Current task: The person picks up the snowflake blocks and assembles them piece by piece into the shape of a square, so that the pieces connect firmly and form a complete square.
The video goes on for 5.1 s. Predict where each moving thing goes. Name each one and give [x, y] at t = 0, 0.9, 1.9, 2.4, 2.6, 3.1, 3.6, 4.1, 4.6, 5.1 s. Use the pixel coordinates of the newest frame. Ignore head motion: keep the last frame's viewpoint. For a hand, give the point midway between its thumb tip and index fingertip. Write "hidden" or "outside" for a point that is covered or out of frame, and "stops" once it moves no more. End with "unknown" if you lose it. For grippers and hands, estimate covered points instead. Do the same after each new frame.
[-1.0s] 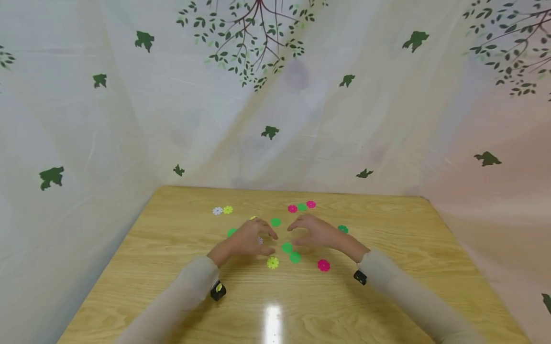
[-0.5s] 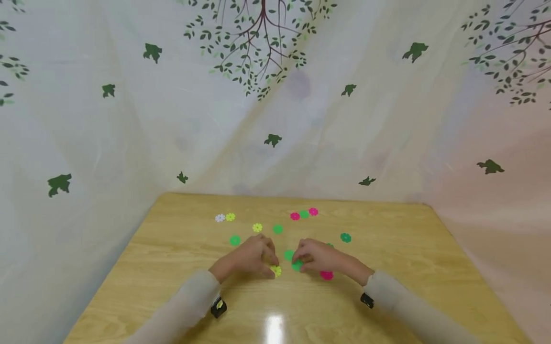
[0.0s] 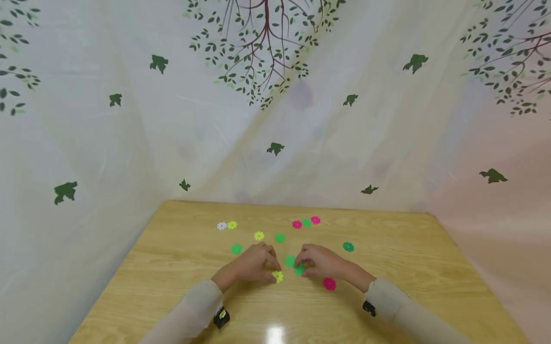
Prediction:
yellow snowflake block: [278, 276] [277, 266] [278, 245] [279, 224] [280, 221] [283, 214] [282, 216] [283, 217] [280, 216] [277, 219]
light green snowflake block: [300, 269] [297, 264] [298, 252] [289, 223] [288, 217] [290, 210] [288, 213] [288, 214] [285, 213] [283, 216]
left hand: [280, 276] [277, 266] [278, 243] [279, 222] [279, 218] [281, 212] [280, 215] stops
right hand: [299, 271] [297, 267] [299, 250] [291, 223] [290, 218] [294, 210] [293, 212] [291, 213] [288, 213] [287, 214]

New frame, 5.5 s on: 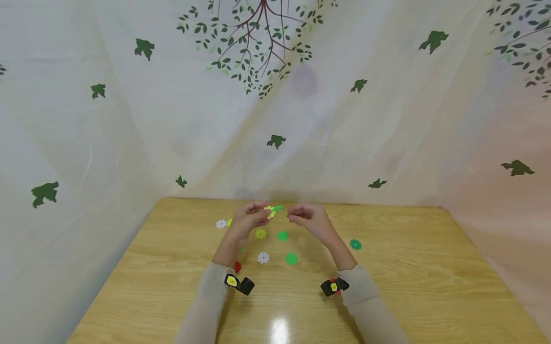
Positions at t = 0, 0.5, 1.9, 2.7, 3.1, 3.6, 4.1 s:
yellow snowflake block: [270, 212] [269, 210] [276, 220] stops
light green snowflake block: [278, 208] [275, 207] [284, 217] [285, 220] stops
light green snowflake block: [291, 259] [291, 259] [295, 216] [294, 220] stops
left hand: [271, 208] [268, 208] [277, 215] stops
right hand: [290, 214] [294, 225] [296, 214] stops

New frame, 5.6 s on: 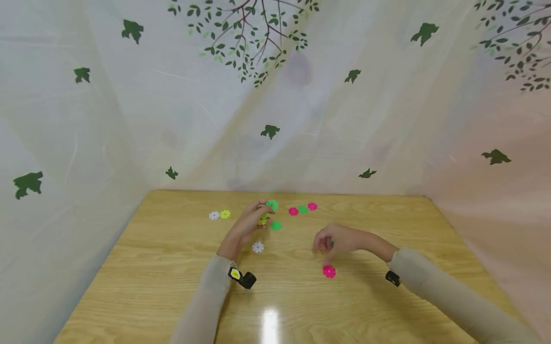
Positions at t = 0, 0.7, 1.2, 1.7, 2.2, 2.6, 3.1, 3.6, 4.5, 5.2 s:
pink snowflake block: [329, 271] [313, 248] [289, 204] [284, 203] [284, 203] [283, 204] [283, 204] [279, 204] [275, 202] [274, 201]
right hand: [321, 258] [312, 247] [289, 203] [284, 202] [284, 202] [283, 203] [284, 204] [280, 204] [301, 202] [303, 211]

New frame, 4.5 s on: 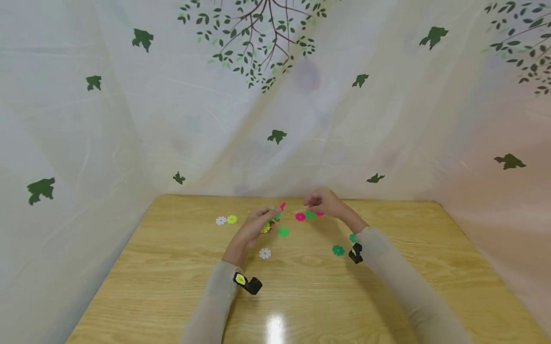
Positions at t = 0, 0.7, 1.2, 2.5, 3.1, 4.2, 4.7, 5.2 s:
yellow snowflake block: [266, 228] [264, 228] [264, 228] [266, 231] [267, 230] [258, 231] stops
light green snowflake block: [277, 216] [273, 211] [272, 213] [274, 215] [274, 214] [263, 216] stops
pink snowflake block: [282, 206] [280, 206] [277, 208] [282, 211] [283, 210] hidden [261, 207] [262, 209]
light green snowflake block: [310, 215] [310, 215] [310, 217] [291, 206] [290, 205] [268, 198] [262, 197] [262, 199]
left hand: [281, 213] [280, 210] [280, 211] [284, 213] [285, 212] [270, 204] [265, 202] [264, 204]
right hand: [308, 207] [310, 216] [311, 218] [289, 201] [289, 199] [286, 204] [300, 211] [300, 218]

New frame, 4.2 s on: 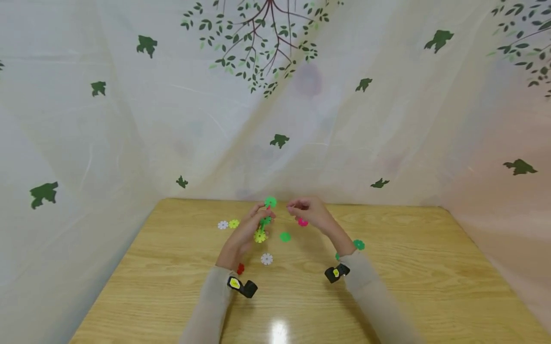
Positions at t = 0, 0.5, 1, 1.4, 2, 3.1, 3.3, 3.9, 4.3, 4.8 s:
yellow snowflake block: [260, 236] [258, 236] [258, 239] [260, 242] [264, 246] [272, 249] [271, 248] [261, 249] [255, 246] [256, 245]
light green snowflake block: [263, 228] [260, 228] [260, 230] [262, 234] [265, 237] [272, 240] [272, 240] [262, 240] [256, 239] [256, 237]
light green snowflake block: [265, 221] [261, 220] [261, 222] [263, 224] [266, 227] [272, 230] [272, 229] [264, 232] [257, 230] [256, 228]
pink snowflake block: hidden [263, 212] [264, 214] [266, 217] [268, 219] [275, 221] [274, 221] [265, 222] [259, 220] [257, 220]
light green snowflake block: [270, 203] [265, 201] [264, 203] [265, 207] [268, 210] [274, 211] [273, 211] [265, 212] [257, 211] [255, 209]
pink snowflake block: [303, 222] [303, 222] [302, 222] [299, 223] [280, 209] [285, 211] [284, 211] [274, 212] [266, 211] [264, 210]
right hand: [289, 208] [303, 215] [303, 222] [300, 222] [281, 210] [284, 212] [283, 212] [274, 214] [281, 223] [285, 238]

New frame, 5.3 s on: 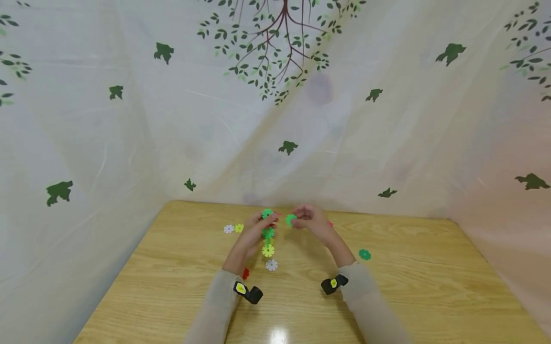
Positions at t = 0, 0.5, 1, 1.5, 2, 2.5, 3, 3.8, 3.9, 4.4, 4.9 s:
yellow snowflake block: [268, 250] [272, 250] [273, 251] [275, 249] [277, 250] [278, 252] [282, 262] [283, 250] [281, 249] hidden hidden
light green snowflake block: [269, 242] [272, 242] [273, 242] [274, 242] [276, 241] [277, 243] [279, 254] [278, 245] hidden hidden hidden
light green snowflake block: [269, 233] [272, 234] [274, 234] [273, 233] [276, 233] [276, 235] [274, 246] [272, 239] stops
light green snowflake block: [268, 214] [271, 214] [272, 214] [272, 214] [273, 213] [273, 215] [269, 233] [263, 229] stops
light green snowflake block: [291, 220] [291, 214] [289, 213] [290, 212] [291, 212] [289, 212] [281, 222] [273, 217] stops
right hand: [292, 218] [292, 212] [292, 210] [292, 209] [294, 209] [292, 211] [283, 218] [283, 245] [281, 251] [272, 264] [273, 269]

